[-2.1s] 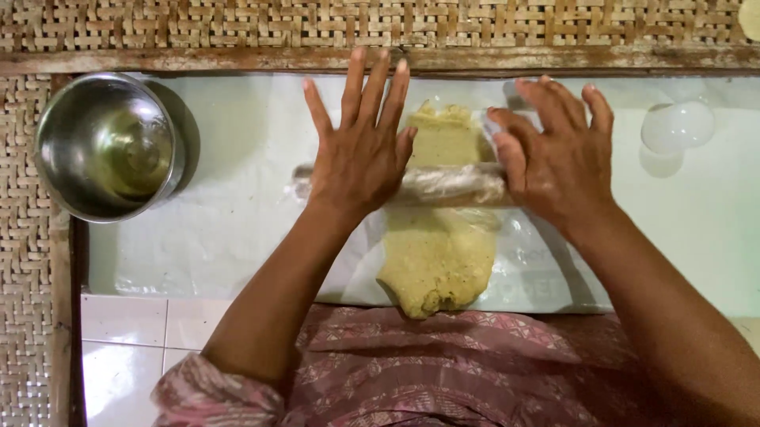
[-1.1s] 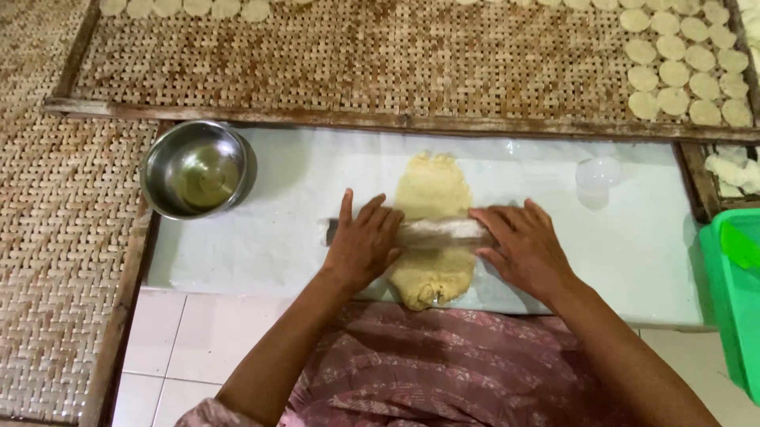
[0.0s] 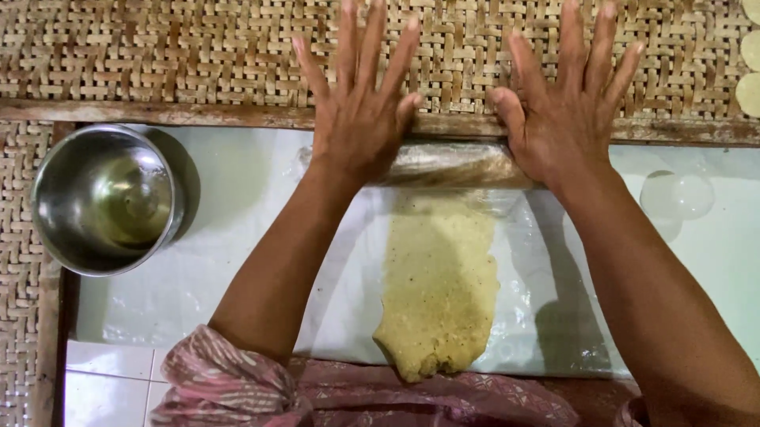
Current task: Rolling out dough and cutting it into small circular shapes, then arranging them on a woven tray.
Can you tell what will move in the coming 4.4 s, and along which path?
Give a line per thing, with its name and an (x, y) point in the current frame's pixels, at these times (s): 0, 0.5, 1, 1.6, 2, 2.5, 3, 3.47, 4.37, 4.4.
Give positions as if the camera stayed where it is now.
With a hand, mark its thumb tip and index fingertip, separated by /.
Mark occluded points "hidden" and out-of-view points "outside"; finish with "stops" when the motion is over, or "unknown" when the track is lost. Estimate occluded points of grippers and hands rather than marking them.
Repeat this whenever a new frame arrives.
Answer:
plastic-wrapped wooden rolling pin: (449, 165) (448, 218) (457, 290) (450, 313) (451, 318) (450, 326) (450, 331) (451, 233) (454, 290) (453, 283)
left hand: (424, 91)/(410, 25) (437, 215)/(412, 146) (428, 226)/(400, 161) (419, 274)/(409, 214) (416, 284)/(408, 227) (414, 294)/(406, 239) (407, 299)/(403, 255) (390, 131)/(427, 92) (407, 311)/(401, 265) (408, 307)/(401, 258)
right hand: (500, 90)/(513, 35) (495, 213)/(509, 154) (507, 235)/(506, 185) (500, 278)/(504, 225) (505, 292)/(508, 238) (508, 304)/(516, 255) (507, 326)/(518, 283) (501, 156)/(517, 111) (504, 314)/(502, 266) (499, 311)/(501, 260)

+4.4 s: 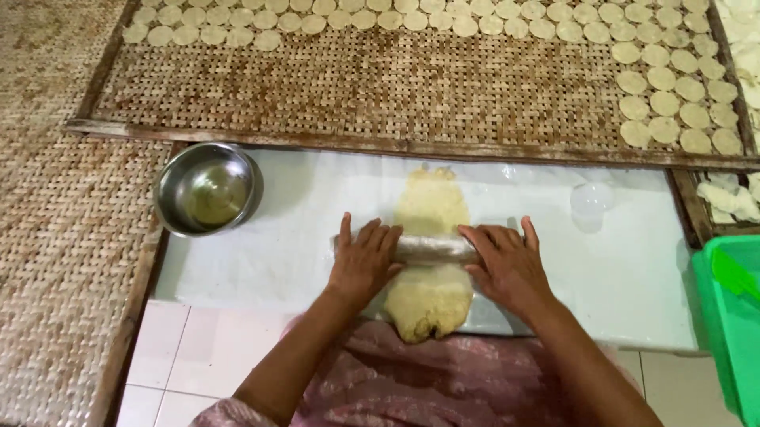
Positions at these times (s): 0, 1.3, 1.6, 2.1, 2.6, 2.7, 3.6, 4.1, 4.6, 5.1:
plastic-wrapped wooden rolling pin: (433, 248) (441, 241) (434, 200) (425, 130) (430, 204) (434, 209) (553, 142) (678, 260) (603, 210) (603, 210)
left hand: (402, 268)/(398, 229) (415, 285)/(399, 233) (415, 214)/(392, 169) (413, 103)/(395, 65) (410, 227)/(398, 187) (407, 235)/(402, 195) (557, 186)/(504, 150) (429, 195)/(407, 165) (323, 171)/(322, 176) (299, 164)/(307, 155)
right hand: (467, 270)/(465, 230) (456, 278)/(471, 233) (449, 201)/(465, 162) (438, 100)/(450, 67) (441, 219)/(450, 180) (455, 230)/(454, 194) (500, 240)/(560, 191) (637, 290)/(683, 251) (596, 197)/(612, 198) (598, 177)/(598, 159)

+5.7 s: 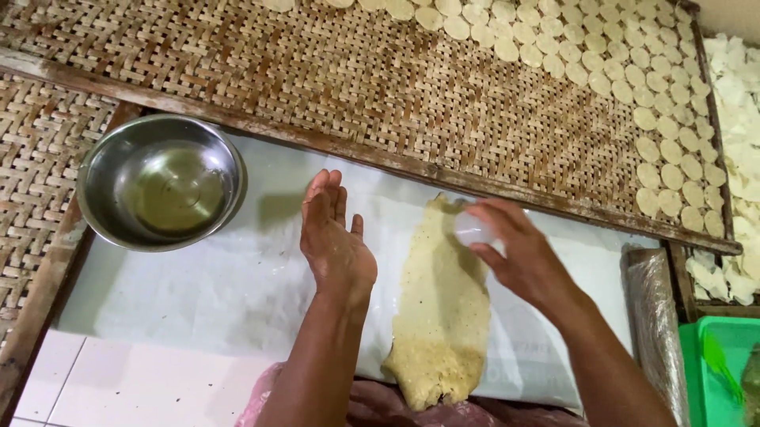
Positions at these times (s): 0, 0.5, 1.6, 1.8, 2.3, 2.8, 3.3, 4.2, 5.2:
small translucent plastic cup: (474, 227) (442, 225) (437, 221) (435, 218) (435, 217) (438, 224) (436, 219) (480, 236) (466, 230)
left hand: (317, 192)/(322, 169) (326, 189)/(333, 168) (334, 191)/(338, 170) (336, 192)/(338, 170) (337, 193)/(338, 171) (338, 196)/(341, 173) (339, 197)/(341, 174) (341, 198)/(343, 177) (346, 198)/(345, 176)
right hand: (476, 248)/(474, 213) (445, 244)/(435, 208) (444, 240)/(431, 209) (436, 239)/(430, 205) (429, 236)/(434, 201) (444, 244)/(422, 211) (433, 241)/(435, 208) (489, 256)/(474, 218) (469, 250)/(466, 218)

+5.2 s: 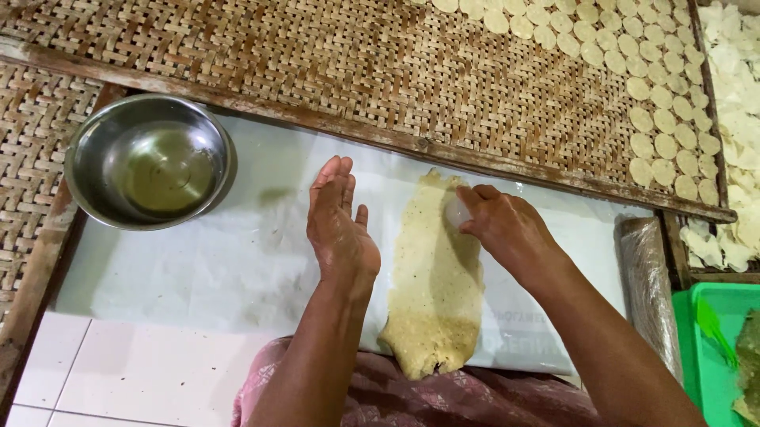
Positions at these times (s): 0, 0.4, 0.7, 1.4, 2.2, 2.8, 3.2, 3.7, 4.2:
small translucent plastic cup: (460, 210) (460, 210) (463, 213) (464, 208) (419, 235) (411, 236) (416, 236) (415, 239) (421, 230)
right hand: (462, 230)/(459, 197) (456, 224)/(465, 193) (467, 227)/(466, 186) (458, 221)/(473, 195) (434, 255)/(417, 217) (423, 257)/(411, 217) (412, 255)/(418, 207) (434, 256)/(408, 226) (422, 242)/(427, 208)

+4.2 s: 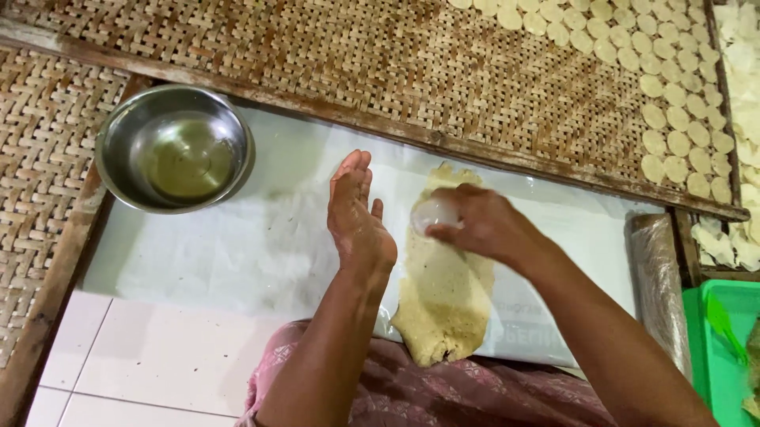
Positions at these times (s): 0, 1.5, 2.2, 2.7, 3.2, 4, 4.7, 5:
small translucent plastic cup: (433, 217) (460, 235) (460, 234) (461, 232) (456, 232) (423, 263) stops
right hand: (434, 229)/(440, 195) (459, 250)/(470, 213) (467, 250)/(457, 219) (461, 248)/(456, 207) (464, 250)/(455, 222) (433, 285)/(420, 250) (420, 279)/(424, 238) (420, 283)/(423, 230)

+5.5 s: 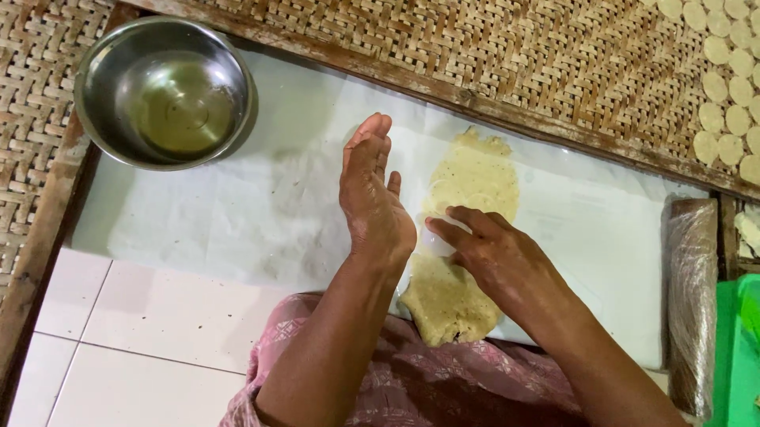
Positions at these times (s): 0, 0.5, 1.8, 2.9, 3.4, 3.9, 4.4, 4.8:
small translucent plastic cup: (441, 237) (444, 240) (504, 245) (487, 251) (487, 250) (493, 253) (489, 253) (526, 228)
right hand: (455, 257)/(440, 225) (435, 264)/(440, 206) (508, 274)/(500, 223) (475, 273)/(492, 219) (493, 274)/(478, 244) (479, 282)/(486, 223) (495, 276)/(482, 240) (532, 253)/(538, 210)

